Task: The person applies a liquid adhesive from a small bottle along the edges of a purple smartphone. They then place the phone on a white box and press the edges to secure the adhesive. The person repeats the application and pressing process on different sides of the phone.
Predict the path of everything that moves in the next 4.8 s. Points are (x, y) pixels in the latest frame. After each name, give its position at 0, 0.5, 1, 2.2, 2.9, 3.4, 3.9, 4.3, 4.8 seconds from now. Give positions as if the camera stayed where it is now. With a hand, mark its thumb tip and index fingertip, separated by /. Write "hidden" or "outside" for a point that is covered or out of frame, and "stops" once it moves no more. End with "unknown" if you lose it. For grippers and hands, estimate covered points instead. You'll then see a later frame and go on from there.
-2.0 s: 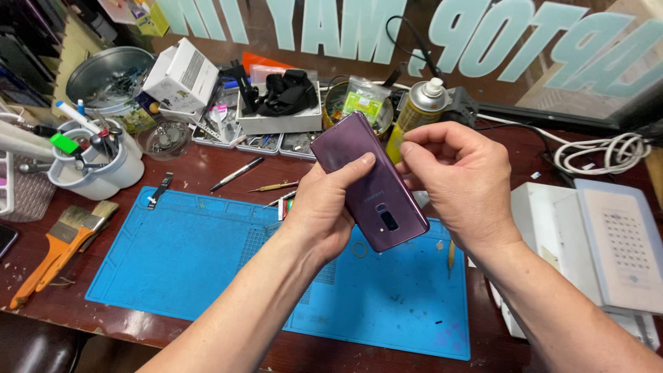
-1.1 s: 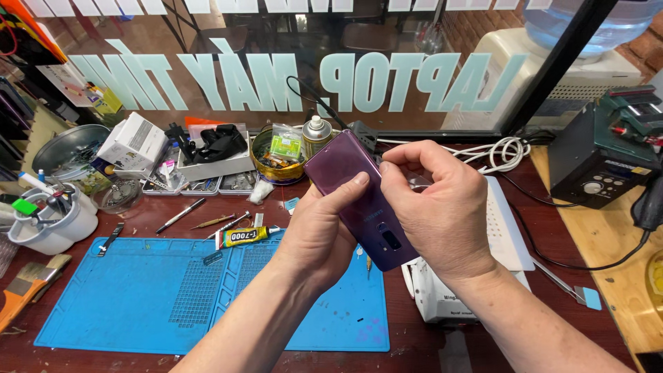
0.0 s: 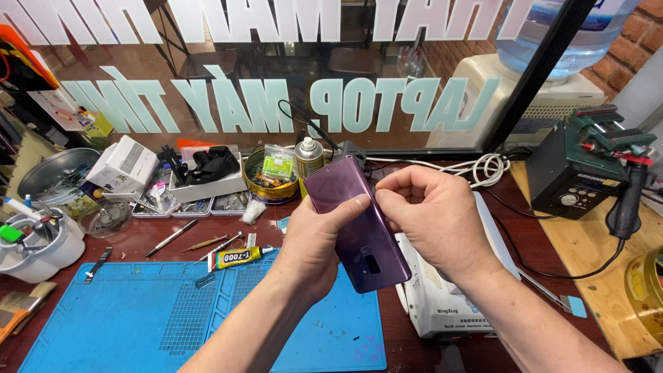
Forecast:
purple smartphone: (357, 224) (356, 220) (358, 230) (455, 237) (465, 243) stops
left hand: (362, 201)/(352, 185) (367, 191)/(350, 178) (372, 204)/(355, 189) (469, 230)/(435, 195) (476, 291)/(468, 235) stops
right hand: (378, 195)/(375, 194) (383, 188)/(381, 192) (386, 205)/(383, 211) (480, 234)/(475, 232) (478, 236)/(475, 238) stops

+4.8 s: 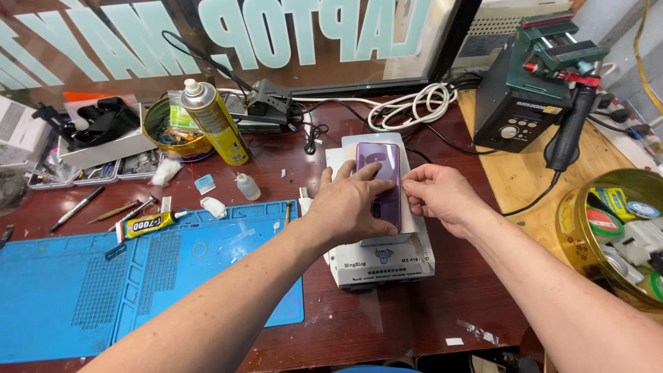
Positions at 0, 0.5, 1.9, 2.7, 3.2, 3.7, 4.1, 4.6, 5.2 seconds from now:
left hand: (391, 241)/(389, 184) (387, 244)/(388, 190) (388, 239)/(386, 192) (391, 238)/(387, 191) (392, 239)/(387, 191) (391, 238)/(388, 191) (389, 215)/(381, 171) (382, 184)/(341, 155) (366, 167)/(360, 173)
right hand: (405, 184)/(403, 185) (412, 190)/(409, 190) (403, 201)/(401, 201) (406, 214)/(404, 213) (405, 221)/(405, 219) (407, 228)/(408, 226) (410, 221)/(430, 206) (380, 235)/(384, 209) (378, 233)/(388, 211)

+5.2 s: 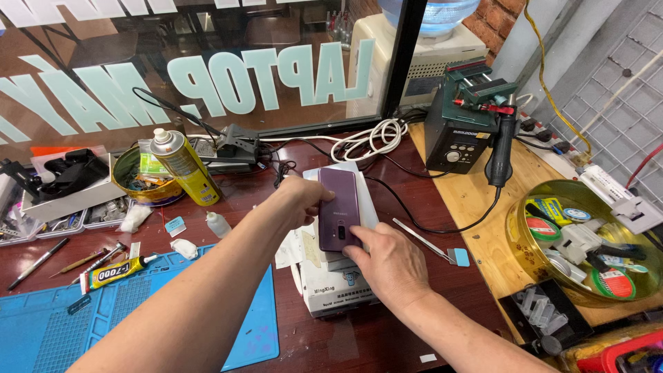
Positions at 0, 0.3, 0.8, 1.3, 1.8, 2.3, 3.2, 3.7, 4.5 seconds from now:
purple smartphone: (339, 209) (332, 190) (334, 212) (335, 222) (335, 222) (335, 222) (337, 215) stops
small clear squeeze bottle: (219, 225) (219, 225) (219, 225) (214, 223) (211, 221) (280, 164) (405, 195) (406, 193) (415, 198)
thin clear plastic pry strip: hidden (403, 201) (376, 179) (367, 187) hidden hidden (371, 169) stops
left hand: (332, 195)/(327, 200) (316, 184)/(317, 177) (303, 218)/(304, 224) (245, 218)/(235, 223) (223, 225)/(211, 218) (298, 162)/(292, 159) (346, 239)/(335, 208) (341, 245)/(321, 205) (343, 239)/(324, 203)
right hand: (345, 253)/(354, 232) (403, 203)/(403, 209) (374, 206)/(374, 207) (380, 184)/(382, 184) (342, 190)/(343, 192) (306, 193)/(318, 151) (403, 203)/(407, 186) (403, 198)/(402, 187) (417, 197)/(411, 193)

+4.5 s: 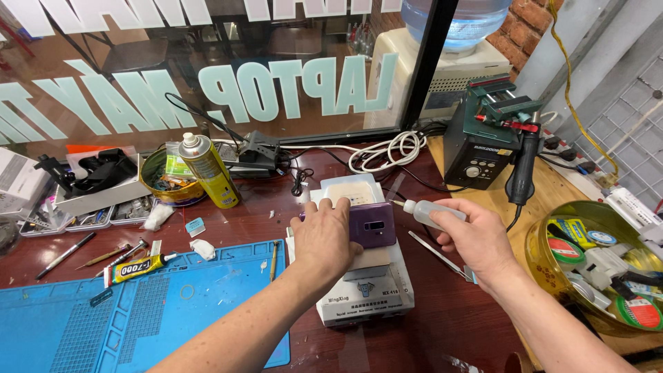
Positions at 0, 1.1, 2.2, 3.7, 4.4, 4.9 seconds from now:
small clear squeeze bottle: (435, 214) (436, 215) (437, 264) (430, 275) stops
left hand: (359, 252)/(342, 214) (359, 251)/(344, 213) (349, 237)/(342, 212) (360, 229)/(354, 217) (373, 228)/(361, 217) (373, 230)/(362, 221)
right hand: (436, 213)/(430, 209) (435, 211)/(429, 208) (431, 271)/(438, 256) (395, 206)/(389, 198) (395, 211)/(393, 209) (396, 215)/(394, 217)

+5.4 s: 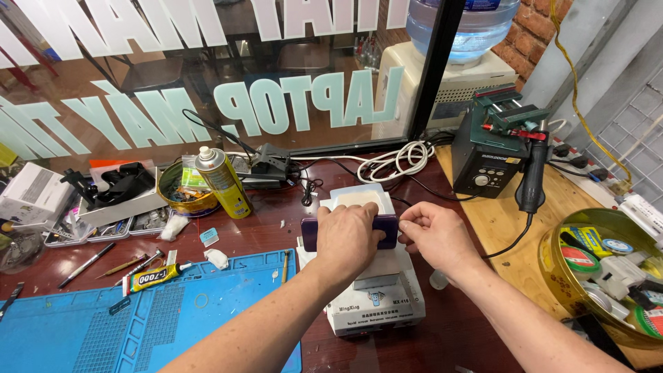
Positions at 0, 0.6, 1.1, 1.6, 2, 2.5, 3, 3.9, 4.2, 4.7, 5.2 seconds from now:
right hand: (403, 224)/(399, 225) (396, 229)/(396, 231) (400, 230)/(398, 234) (399, 232)/(397, 235) (402, 233)/(402, 236) (399, 234)/(399, 234) (404, 240)/(404, 238) (411, 216)/(410, 216) (404, 219)/(402, 221) (403, 220)/(403, 222) (399, 229)/(401, 229)

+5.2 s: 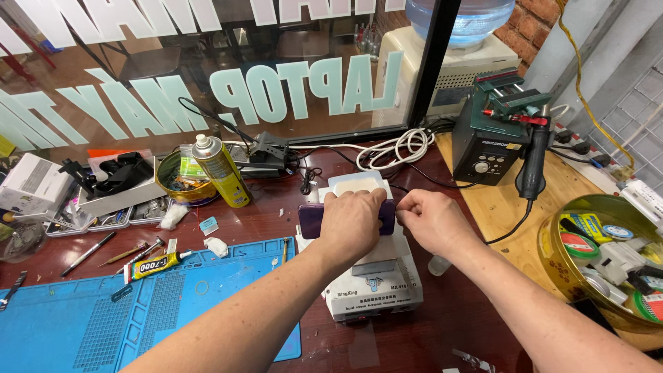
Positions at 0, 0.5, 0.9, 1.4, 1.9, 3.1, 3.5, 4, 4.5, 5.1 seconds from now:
purple smartphone: (347, 219) (346, 219) (345, 219) (372, 206) (371, 192) (372, 195) (369, 199) (368, 196) stops
left hand: (372, 221)/(379, 207) (375, 223)/(378, 205) (373, 221)/(377, 206) (381, 214)/(378, 199) (377, 173)/(376, 163) (388, 168)/(382, 161) (385, 173)/(380, 165) (385, 180)/(376, 164) (382, 187)/(375, 164) (380, 181)/(374, 161)
right hand: (399, 213)/(400, 213) (396, 235)/(399, 230) (397, 228)/(397, 230) (402, 211)/(403, 209) (405, 160)/(402, 160) (407, 164)/(402, 163) (398, 181)/(394, 181) (393, 193)/(390, 194) (392, 200)/(392, 201) (396, 203)/(392, 199)

